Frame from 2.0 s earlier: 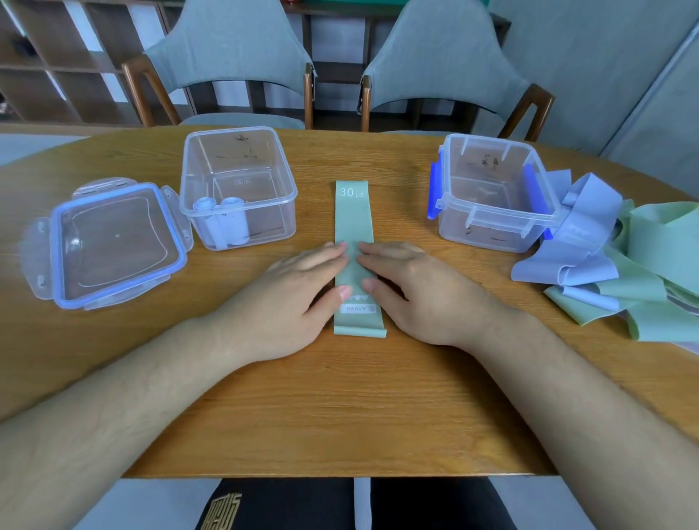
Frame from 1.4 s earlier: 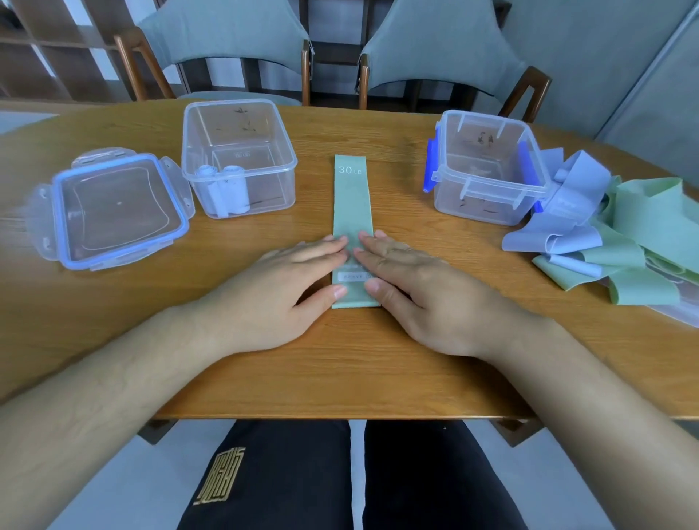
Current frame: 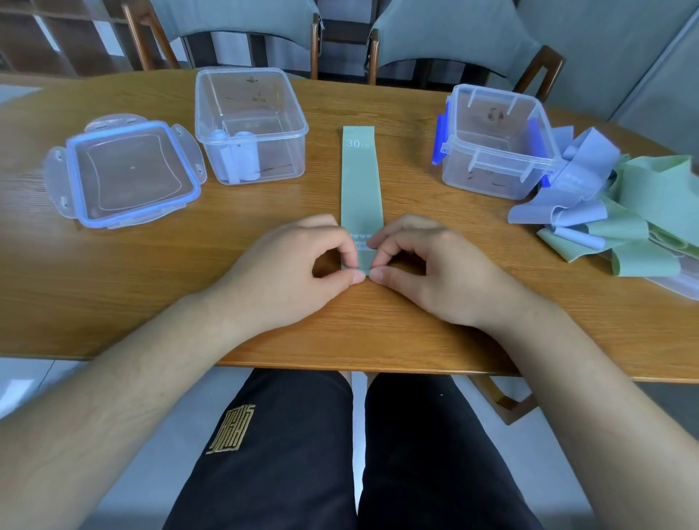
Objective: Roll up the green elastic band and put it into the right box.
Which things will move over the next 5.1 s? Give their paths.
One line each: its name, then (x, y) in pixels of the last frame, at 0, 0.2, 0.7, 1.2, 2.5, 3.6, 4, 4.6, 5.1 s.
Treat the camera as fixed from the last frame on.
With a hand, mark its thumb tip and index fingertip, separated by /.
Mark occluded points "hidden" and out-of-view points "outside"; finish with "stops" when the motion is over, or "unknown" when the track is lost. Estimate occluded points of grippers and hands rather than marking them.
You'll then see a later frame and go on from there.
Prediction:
green elastic band: (362, 202) (362, 200) (361, 199) (362, 195) (362, 192) (363, 185) (361, 182) (361, 181) (364, 187)
left hand: (365, 271)/(355, 271) (364, 258)/(352, 266) (358, 251)/(351, 261) (354, 251)/(357, 258) (356, 241)/(356, 243) (357, 217)/(355, 224) (356, 219)/(351, 217) (355, 212)/(354, 211) (351, 214)/(359, 212)
right hand: (373, 275)/(376, 271) (377, 263)/(379, 266) (378, 259)/(379, 261) (377, 254)/(377, 255) (382, 241)/(372, 239) (381, 220)/(368, 219) (379, 219)/(373, 214) (375, 220)/(371, 208) (374, 217)/(370, 215)

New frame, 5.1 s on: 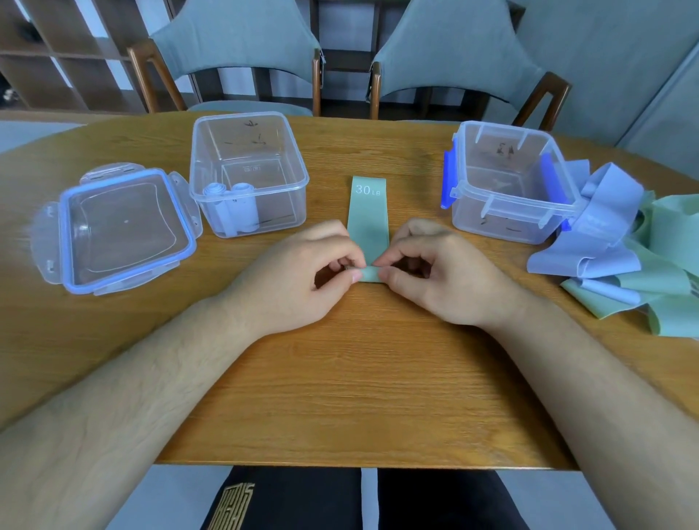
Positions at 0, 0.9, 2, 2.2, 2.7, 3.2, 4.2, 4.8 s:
green elastic band: (369, 242) (370, 241) (378, 243) (378, 244) (378, 239) (389, 251) (383, 251) (384, 257)
left hand: (356, 271)/(364, 268) (362, 270)/(366, 257) (367, 261)/(374, 252) (366, 268)/(373, 255) (371, 261)/(381, 241) (379, 265)/(385, 254) (382, 277)/(379, 256) (380, 267)/(376, 257)
right hand: (381, 273)/(377, 270) (386, 274)/(384, 264) (392, 267)/(386, 260) (391, 271)/(391, 259) (393, 252)/(386, 245) (400, 278)/(398, 262) (399, 266)/(394, 256) (399, 283)/(396, 257)

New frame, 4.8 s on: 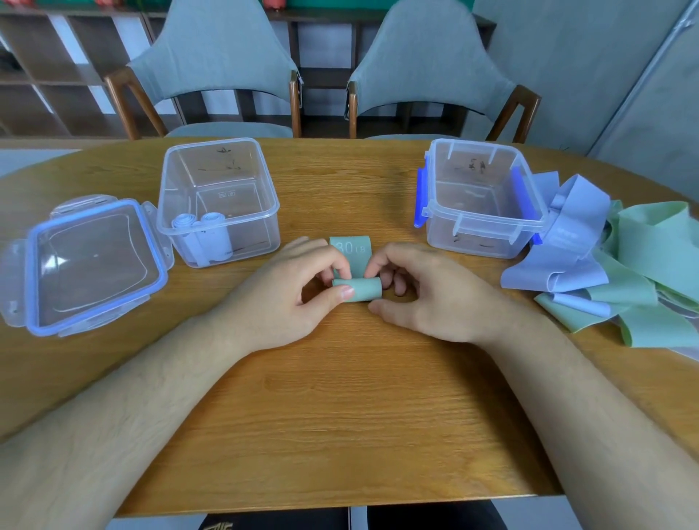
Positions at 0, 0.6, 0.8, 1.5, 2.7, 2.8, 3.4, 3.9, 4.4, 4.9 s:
green elastic band: (356, 281) (356, 282) (353, 277) (356, 251) (356, 247) (358, 246) (359, 245) (367, 235) (453, 169) (455, 180)
left hand: (351, 291)/(348, 281) (349, 291)/(351, 273) (353, 288)/(347, 271) (360, 259)/(363, 240) (358, 245)/(354, 253) (362, 248)/(357, 251) (358, 239)/(351, 261) (371, 241)/(363, 250) (454, 180)/(446, 170) (436, 197)/(451, 174)
right hand: (372, 306)/(368, 280) (372, 289)/(365, 272) (370, 271)/(363, 267) (368, 262)/(362, 232) (369, 250)/(362, 238) (372, 249)/(364, 238) (376, 237)/(364, 249) (375, 247)/(367, 239) (464, 185)/(462, 157) (446, 187)/(438, 159)

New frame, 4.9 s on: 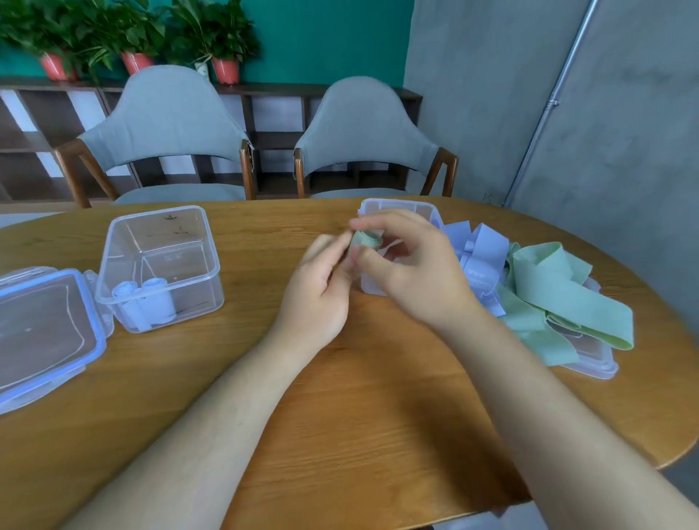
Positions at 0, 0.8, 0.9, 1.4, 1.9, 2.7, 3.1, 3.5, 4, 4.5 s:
green elastic band: (367, 239) (377, 266) (375, 267) (377, 276) stops
green elastic band: (564, 293) (564, 293) (564, 293) (564, 293) (564, 293) (564, 293) (564, 293) (564, 293) (565, 272) (652, 274)
left hand: (354, 253)/(366, 234) (375, 279)/(364, 248) (374, 279)/(365, 249) (373, 284)/(365, 250) (374, 286)/(363, 250) (356, 277)/(363, 249) (356, 276)/(363, 249) (409, 278)/(420, 256) (532, 282)/(530, 268) (594, 249)/(594, 256)
right hand: (358, 246)/(349, 224) (370, 254)/(377, 248) (368, 256)/(375, 250) (377, 258)/(382, 257) (391, 259)/(373, 257) (386, 256)/(390, 258) (387, 250)/(390, 257) (424, 270)/(423, 282) (564, 290)/(566, 264) (646, 267)/(643, 261)

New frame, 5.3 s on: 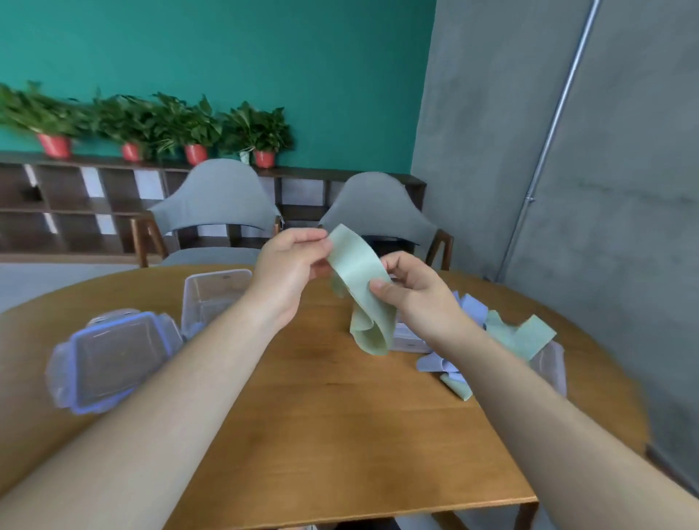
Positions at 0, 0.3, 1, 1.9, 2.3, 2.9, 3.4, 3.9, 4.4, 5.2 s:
green elastic band: (365, 290) (287, 315) (289, 312) (296, 417) (305, 410) (299, 396) (302, 387) (302, 381) (298, 377) (300, 371)
left hand: (329, 243)/(327, 236) (294, 251)/(292, 240) (292, 255)/(299, 259) (298, 289)/(303, 300) (289, 332)/(297, 333) (290, 342)/(296, 322) (289, 342)/(292, 323) (290, 344)/(297, 324) (288, 344)/(293, 327) (292, 353)/(295, 335)
right hand: (372, 282)/(373, 279) (317, 307)/(327, 284) (320, 261)/(321, 240) (319, 295)/(318, 306) (315, 325)/(318, 329) (327, 336)/(326, 316) (327, 341)/(319, 326) (325, 341)/(318, 325) (327, 341)/(319, 327) (321, 355)/(316, 335)

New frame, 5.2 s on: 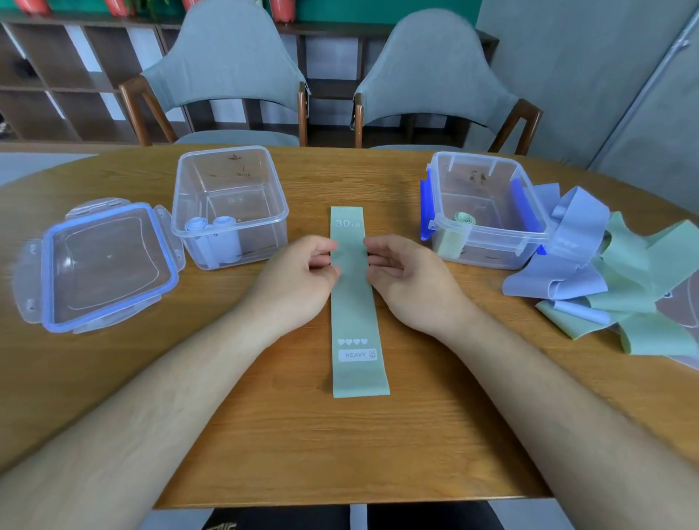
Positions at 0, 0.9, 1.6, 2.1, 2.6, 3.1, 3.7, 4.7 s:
green elastic band: (355, 301) (355, 301) (357, 304) (355, 304) (357, 313) (358, 320) (356, 311) (355, 304)
left hand: (334, 262)/(337, 237) (339, 301)/(340, 281) (350, 329)/(350, 290) (361, 363)/(364, 308) (357, 388)/(370, 353) (362, 395)/(354, 401) (355, 379)/(354, 382) (351, 374)/(353, 361)
right hand: (374, 266)/(366, 238) (383, 300)/(380, 304) (376, 338)/(366, 300) (377, 364)/(363, 318) (381, 389)/(365, 345) (383, 394)/(386, 396) (380, 375)/(380, 381) (388, 364)/(379, 352)

